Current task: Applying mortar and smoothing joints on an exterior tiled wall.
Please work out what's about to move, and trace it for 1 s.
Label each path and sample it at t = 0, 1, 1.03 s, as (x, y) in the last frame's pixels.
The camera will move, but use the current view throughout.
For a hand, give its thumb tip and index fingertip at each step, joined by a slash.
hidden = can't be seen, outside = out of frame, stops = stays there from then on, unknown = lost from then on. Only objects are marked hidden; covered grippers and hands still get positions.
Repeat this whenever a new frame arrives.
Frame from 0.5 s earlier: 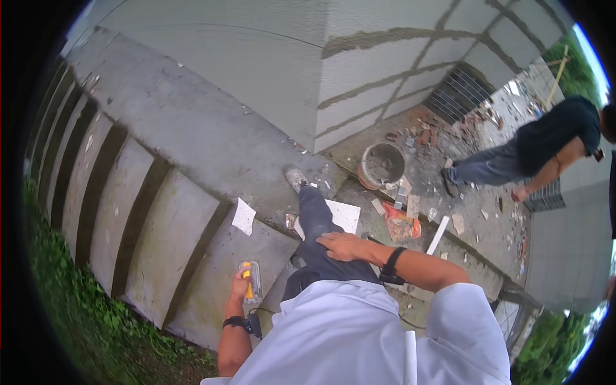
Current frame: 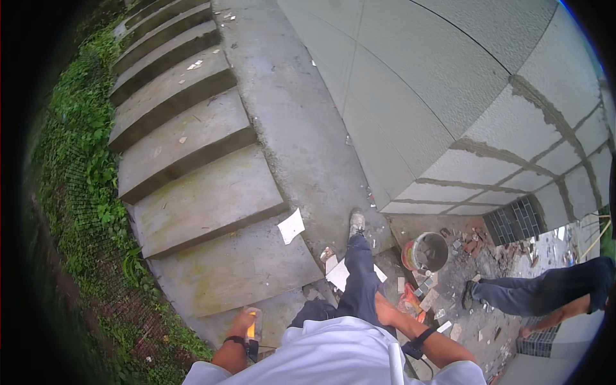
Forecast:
right hand: (363, 311)/(360, 297) (375, 298)/(377, 293) (378, 297)/(380, 291)

